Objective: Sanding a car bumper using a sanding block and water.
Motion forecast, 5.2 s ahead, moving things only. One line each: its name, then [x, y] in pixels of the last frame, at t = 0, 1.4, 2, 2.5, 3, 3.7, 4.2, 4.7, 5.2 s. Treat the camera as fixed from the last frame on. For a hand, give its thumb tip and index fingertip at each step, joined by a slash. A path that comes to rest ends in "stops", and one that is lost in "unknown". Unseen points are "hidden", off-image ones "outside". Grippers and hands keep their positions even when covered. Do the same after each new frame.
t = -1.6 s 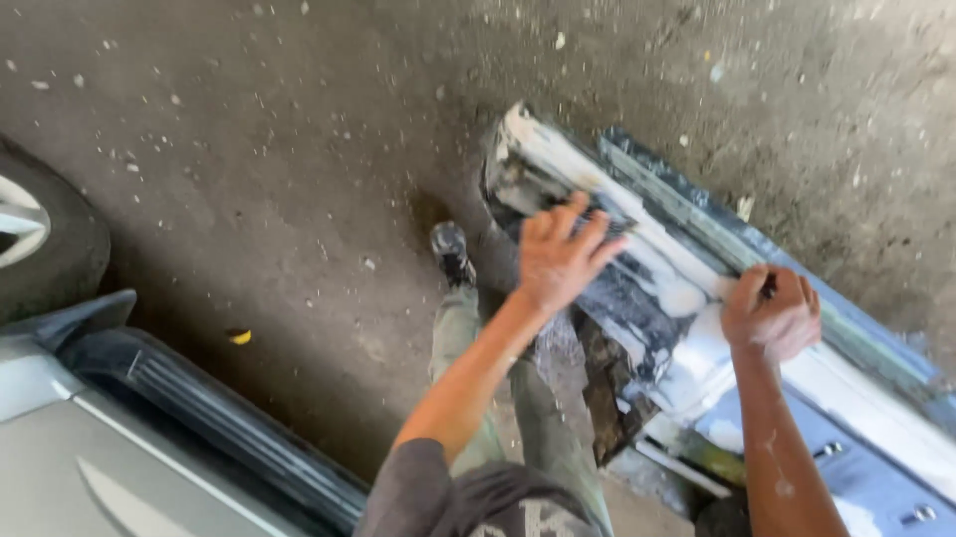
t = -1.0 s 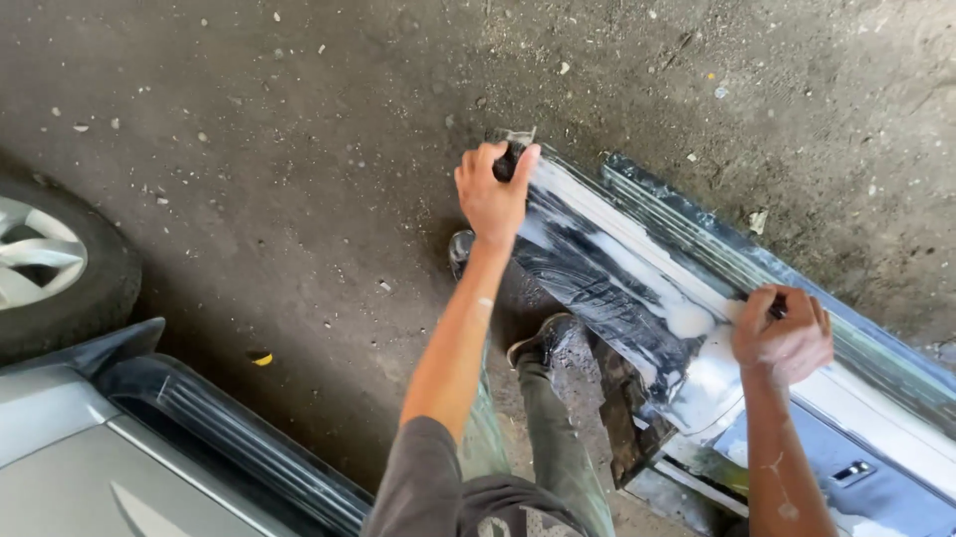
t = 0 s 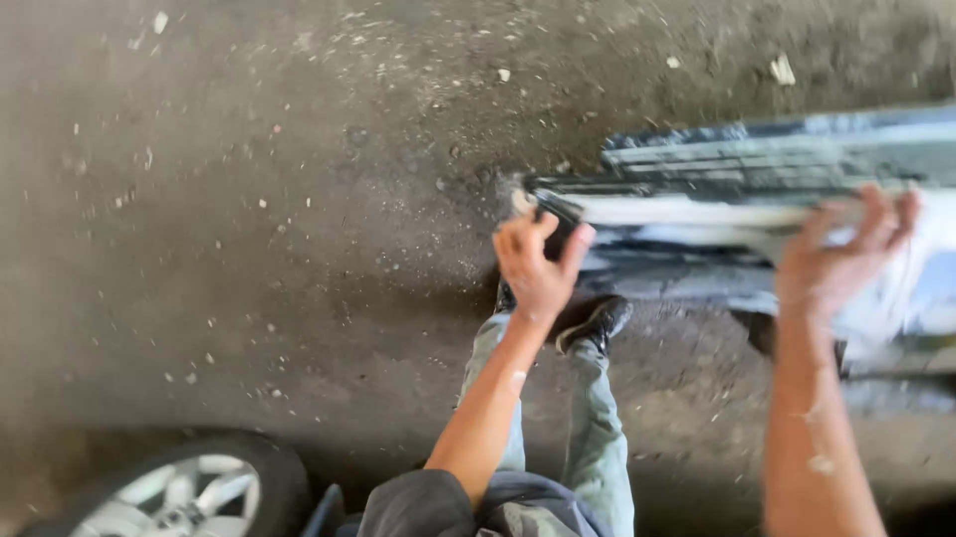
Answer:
small black sanding block: [554, 224] hidden [503, 169] [617, 209] [750, 210] [906, 277] [926, 272] [916, 252] [923, 267]
left hand: [591, 232]/[553, 220] [514, 173]/[492, 194] [513, 162]/[504, 180] [636, 250]/[638, 210] [758, 244]/[770, 205] [897, 296]/[930, 264] [932, 282]/[941, 265] [908, 266]/[916, 253] [925, 280]/[930, 264]
right hand: [826, 217]/[846, 199] [643, 392]/[647, 383] [809, 228]/[822, 230] [822, 239]/[821, 233] [816, 248]/[829, 239] [924, 388]/[928, 377] outside outside outside

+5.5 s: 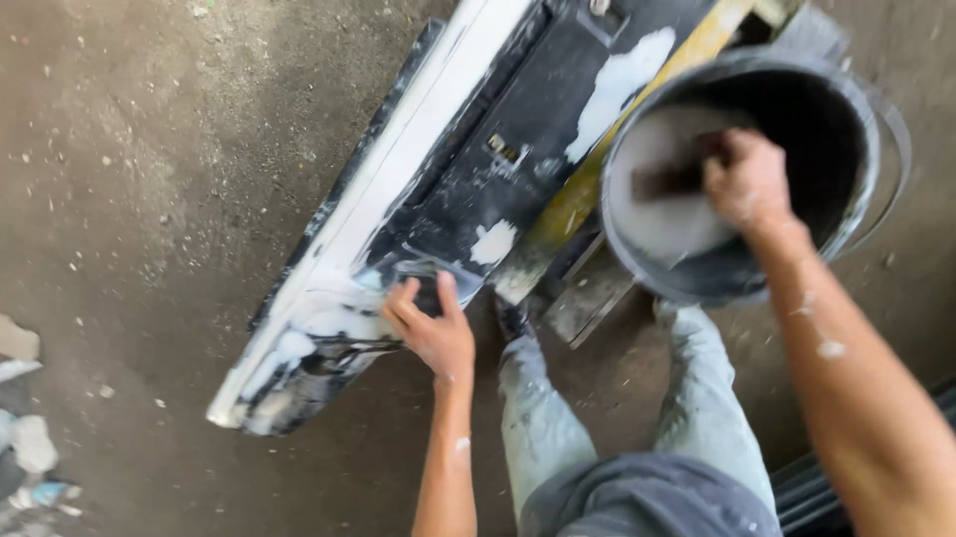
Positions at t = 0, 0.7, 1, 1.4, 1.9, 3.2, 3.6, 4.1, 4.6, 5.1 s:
small black sanding block: [423, 289] [668, 201] [657, 194] [653, 185] [690, 179] [674, 180] [689, 182] [673, 182] [659, 182] [659, 182]
yellow-backed dark sandpaper sheet: hidden [672, 195] [661, 189] [662, 160] [689, 176] [662, 164] [681, 160] [692, 189] [805, 181] [932, 155]
gray-brown rectangular sanding block: [672, 179] [728, 179] [732, 176] [746, 109] [762, 90] [749, 127] [780, 111] [944, 121] hidden hidden
left hand: [451, 275]/[419, 280] [660, 167]/[638, 173] [622, 180]/[616, 187] [627, 186]/[625, 196] [651, 192]/[631, 200] [692, 183]/[654, 175] [700, 193]/[669, 180] [677, 192]/[668, 215] [839, 205]/[813, 186] [879, 172]/[828, 154]
right hand: [712, 159]/[707, 144] [673, 182]/[683, 141] [683, 185]/[691, 163] [723, 117]/[702, 132] [693, 178]/[685, 169] [732, 173]/[701, 130] [739, 148]/[749, 143] [782, 159]/[781, 145] [854, 260]/[897, 183] outside

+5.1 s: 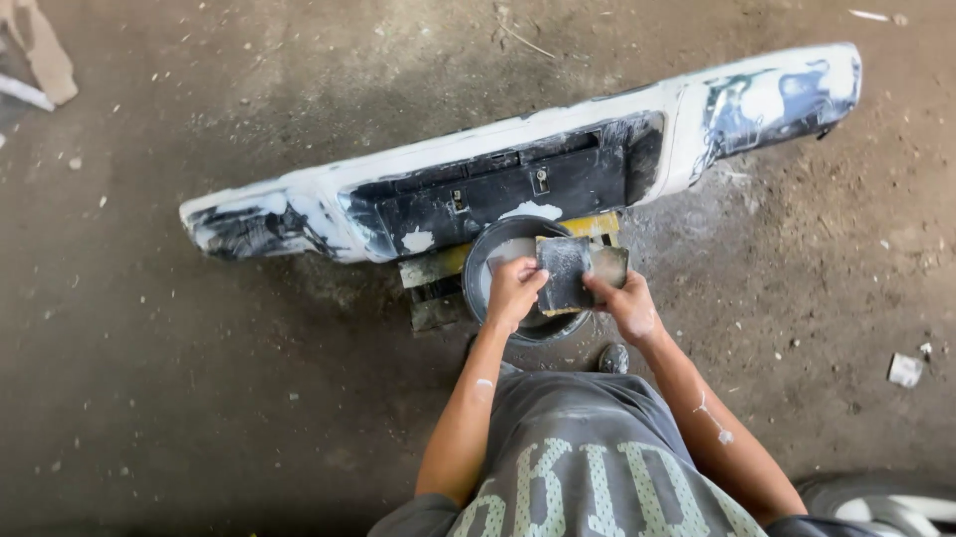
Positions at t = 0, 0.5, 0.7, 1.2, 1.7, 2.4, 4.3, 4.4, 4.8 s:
yellow-backed dark sandpaper sheet: [562, 274] [538, 280] [539, 285] [508, 283] [527, 281] [579, 277] hidden hidden outside
gray-brown rectangular sanding block: [602, 268] [574, 278] [572, 286] [597, 273] [579, 281] [610, 281] hidden outside outside
left hand: [546, 270]/[542, 261] [538, 278]/[527, 271] [552, 286]/[537, 281] [517, 270]/[518, 262] [535, 267]/[527, 265] [571, 276]/[569, 267] unknown
right hand: [586, 278]/[587, 272] [559, 296]/[575, 278] [544, 312]/[566, 287] [600, 278]/[602, 269] [582, 296]/[589, 269] [589, 290]/[604, 265] outside outside outside

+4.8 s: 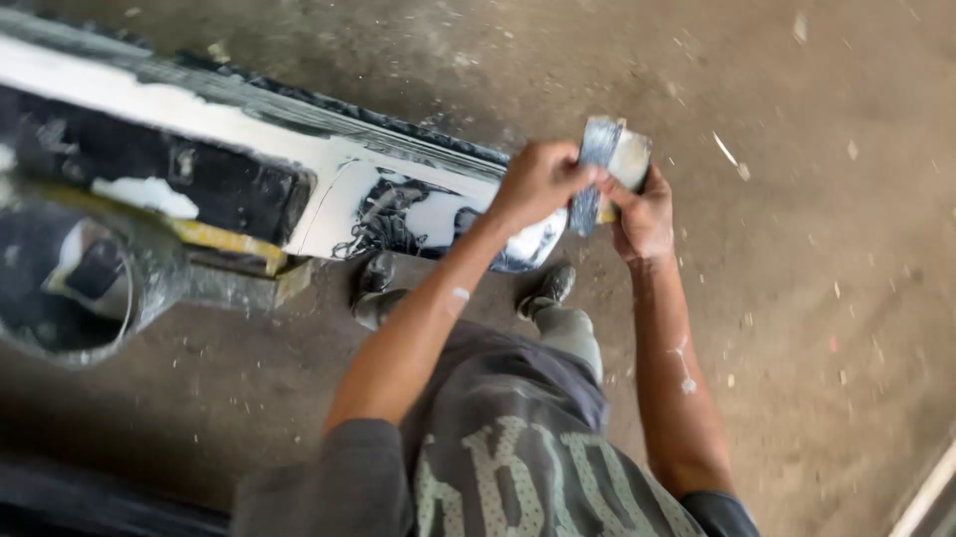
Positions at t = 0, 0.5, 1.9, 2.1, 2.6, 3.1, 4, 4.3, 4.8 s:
yellow-backed dark sandpaper sheet: [600, 173] [562, 185] [444, 153] [469, 173] [434, 164] [394, 133] [422, 132] [424, 126] [407, 124]
gray-brown rectangular sanding block: [627, 161] [581, 153] [437, 168] [461, 186] [432, 177] [397, 147] [423, 147] [426, 141] [410, 137]
left hand: [596, 166]/[576, 179] [563, 193]/[557, 194] [352, 195]/[321, 202] [379, 197]/[343, 207] [381, 195]/[345, 205] [381, 193]/[345, 204] [385, 185]/[345, 203] [388, 184]/[348, 201] [393, 184]/[353, 200]
right hand: [608, 172]/[615, 148] [591, 182]/[569, 183] [437, 187]/[430, 174] [447, 192]/[439, 174] [428, 193]/[422, 177] [417, 168]/[409, 152] [431, 174]/[430, 160] [437, 166]/[434, 153] [447, 169]/[450, 153]

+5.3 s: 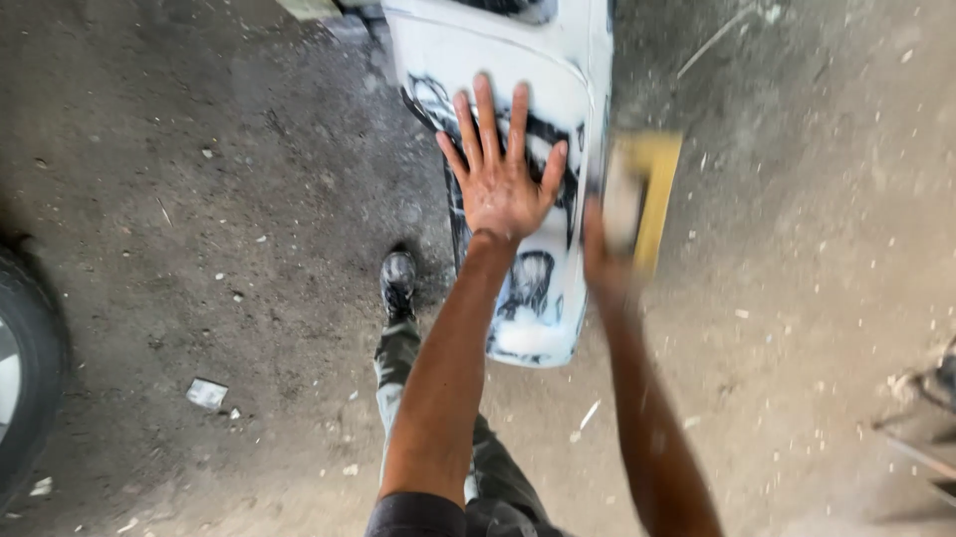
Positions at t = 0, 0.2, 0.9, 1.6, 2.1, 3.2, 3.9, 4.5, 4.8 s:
yellow-backed dark sandpaper sheet: [650, 200] [632, 243] [618, 229] [624, 156] [658, 178] [618, 318] [620, 224] [600, 359] [617, 232]
gray-brown rectangular sanding block: [624, 206] [610, 243] [600, 235] [608, 163] [633, 184] [603, 313] [602, 226] [588, 351] [598, 234]
right hand: [592, 212]/[597, 215] [572, 283]/[589, 261] [575, 245]/[583, 234] [583, 213]/[587, 206] [595, 206]/[603, 191] [580, 288]/[593, 269] [581, 238]/[585, 232] [578, 303]/[587, 287] [576, 237]/[579, 233]

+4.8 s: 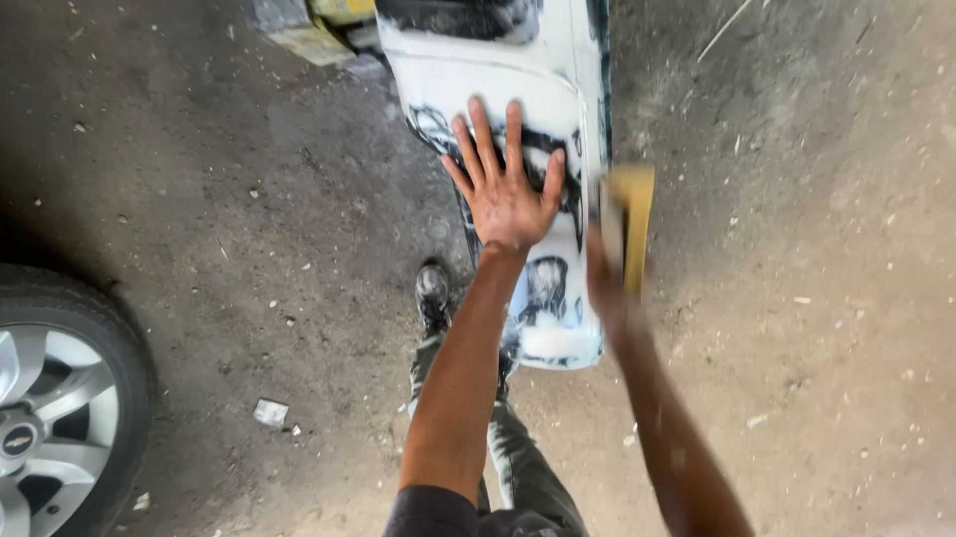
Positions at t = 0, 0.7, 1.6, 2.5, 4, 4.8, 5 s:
yellow-backed dark sandpaper sheet: [632, 227] [627, 228] [637, 255] [640, 229] [724, 372] [681, 378] [696, 382]
gray-brown rectangular sanding block: [612, 231] [610, 229] [619, 256] [621, 231] [718, 368] [682, 379] [700, 384]
left hand: [559, 157]/[513, 102] [559, 150]/[513, 97] [562, 152]/[516, 98] [558, 148]/[514, 96] [632, 59]/outside [627, 352]/[634, 304] [619, 360]/[619, 320]
right hand: [590, 236]/[594, 231] [591, 214]/[598, 204] [601, 250]/[610, 231] [594, 238]/[605, 219] [681, 353]/[712, 342] [643, 371]/[655, 366] [659, 374]/[677, 368]

